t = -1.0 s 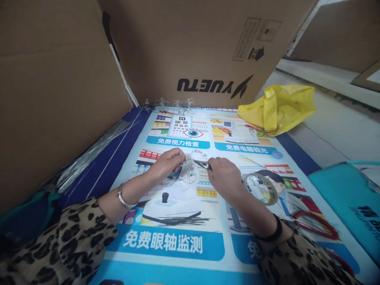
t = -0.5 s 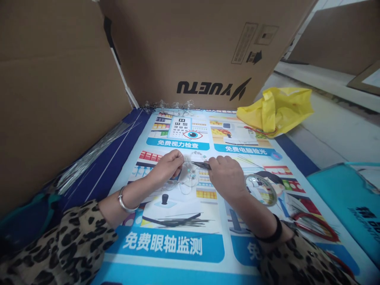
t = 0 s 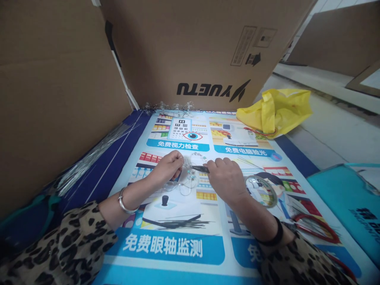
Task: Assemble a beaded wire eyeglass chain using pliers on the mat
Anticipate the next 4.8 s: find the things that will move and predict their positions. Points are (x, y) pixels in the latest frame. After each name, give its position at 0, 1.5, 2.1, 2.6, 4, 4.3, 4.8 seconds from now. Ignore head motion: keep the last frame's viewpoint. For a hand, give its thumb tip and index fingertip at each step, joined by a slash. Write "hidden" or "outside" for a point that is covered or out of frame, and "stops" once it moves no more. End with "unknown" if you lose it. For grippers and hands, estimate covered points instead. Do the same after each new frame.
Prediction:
left hand: (185, 159)/(182, 164) (186, 169)/(185, 172) (186, 165)/(185, 169) (187, 170)/(187, 174) (191, 169)/(185, 178) (189, 163)/(187, 177) (190, 163)/(185, 177)
right hand: (210, 166)/(211, 169) (212, 170)/(211, 170) (209, 172)/(209, 170) (210, 171)/(211, 170) (211, 171)/(210, 172) (209, 173)/(209, 171) (209, 174)/(207, 170)

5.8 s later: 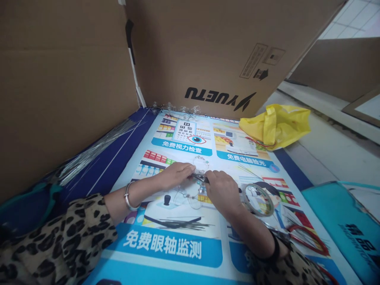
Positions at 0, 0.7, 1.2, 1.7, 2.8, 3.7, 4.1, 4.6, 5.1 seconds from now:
left hand: (196, 166)/(189, 180) (196, 167)/(190, 179) (195, 173)/(193, 179) (191, 176)/(192, 180) (195, 172)/(188, 180) (195, 172)/(189, 180) (196, 173)/(189, 181) stops
right hand: (209, 181)/(208, 178) (210, 181)/(209, 180) (212, 180)/(209, 179) (211, 181)/(208, 179) (216, 178)/(214, 178) (216, 177)/(213, 178) (213, 179)/(211, 179) (211, 183)/(210, 182) (211, 184)/(209, 183)

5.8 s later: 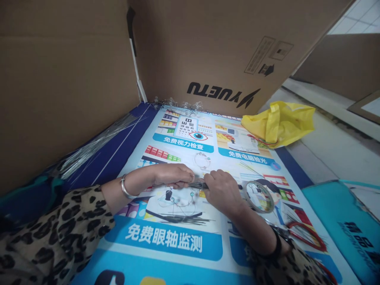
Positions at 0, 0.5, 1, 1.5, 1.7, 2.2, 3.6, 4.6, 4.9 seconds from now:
black needle-nose pliers: (202, 185) (203, 182) (206, 180) (205, 180) (205, 180) (205, 178) (210, 173) (216, 170) (213, 172)
looped silver wire piece with beads: (187, 195) (190, 192) (190, 189) (190, 188) (189, 188) (188, 189) (190, 181) (192, 181) (192, 176)
left hand: (193, 182)/(185, 184) (195, 174)/(188, 182) (194, 177)/(192, 180) (194, 176)/(191, 180) (195, 173)/(191, 180) (192, 173)/(190, 179) (189, 172)/(185, 174) (191, 167)/(186, 172) (192, 164)/(187, 169)
right hand: (208, 185)/(207, 185) (207, 184)/(208, 185) (209, 182)/(209, 185) (211, 182)/(211, 182) (212, 182)/(211, 181) (211, 180)/(210, 180) (214, 175)/(213, 174) (220, 169)/(222, 172) (220, 174)/(218, 173)

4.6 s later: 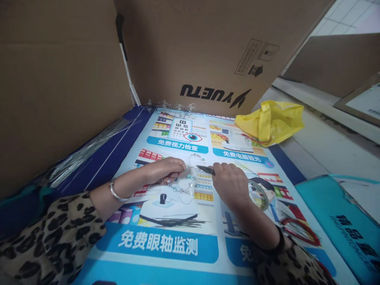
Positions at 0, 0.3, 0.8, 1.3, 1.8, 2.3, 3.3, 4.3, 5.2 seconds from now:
black needle-nose pliers: (210, 170) (208, 172) (207, 173) (205, 174) (203, 175) (202, 175) (202, 176) (201, 179) (202, 180)
left hand: (185, 169)/(179, 174) (186, 166)/(181, 171) (185, 169)/(185, 171) (187, 174)/(191, 171) (195, 172)/(191, 172) (189, 175)/(190, 176) (189, 177)/(188, 178) (188, 179)/(188, 178) (187, 180)/(188, 180)
right hand: (214, 169)/(217, 172) (214, 174)/(213, 173) (213, 176)/(212, 175) (211, 177)/(210, 176) (210, 178)/(207, 176) (208, 179)/(205, 176) (207, 180)/(202, 172) (209, 180)/(202, 173) (210, 180)/(206, 177)

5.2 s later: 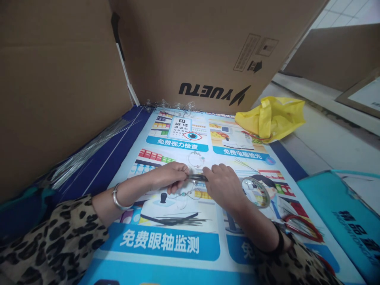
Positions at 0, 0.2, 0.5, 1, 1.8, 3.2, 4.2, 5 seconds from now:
looped silver wire piece with beads: (186, 187) (187, 186) (186, 186) (186, 186) (186, 186) (188, 185) (190, 184) (193, 182)
left hand: (187, 179)/(188, 179) (186, 178)/(187, 179) (186, 178)/(187, 179) (186, 178)/(188, 178) (186, 178)/(187, 178) (189, 178)/(187, 179) (191, 173)/(188, 176) (194, 171)/(191, 177)
right hand: (210, 178)/(206, 175) (210, 179)/(207, 176) (211, 178)/(207, 175) (211, 178)/(208, 178) (212, 178)/(209, 178) (213, 178)/(211, 178) (216, 175)/(212, 175) (218, 173)/(215, 172)

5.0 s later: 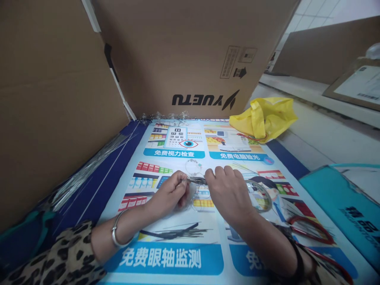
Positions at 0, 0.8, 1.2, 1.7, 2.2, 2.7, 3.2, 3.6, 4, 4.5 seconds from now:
looped silver wire piece with beads: (189, 191) (190, 191) (189, 193) (187, 196) (186, 196) (186, 197) (185, 198) (184, 190) (183, 193) (184, 196)
left hand: (189, 180)/(187, 187) (189, 180)/(187, 188) (188, 183)/(186, 188) (186, 186)/(185, 189) (185, 187)/(185, 191) (185, 190)/(184, 192) (188, 187)/(186, 191) (187, 178)/(183, 179) (188, 180)/(183, 183) (188, 183)/(183, 188)
right hand: (214, 179)/(211, 179) (216, 180)/(211, 177) (215, 180)/(211, 180) (213, 180)/(210, 180) (213, 181)/(210, 182) (213, 182)/(210, 185) (212, 185)/(209, 187) (210, 185)/(207, 181) (209, 187)/(204, 181) (209, 189)/(202, 177)

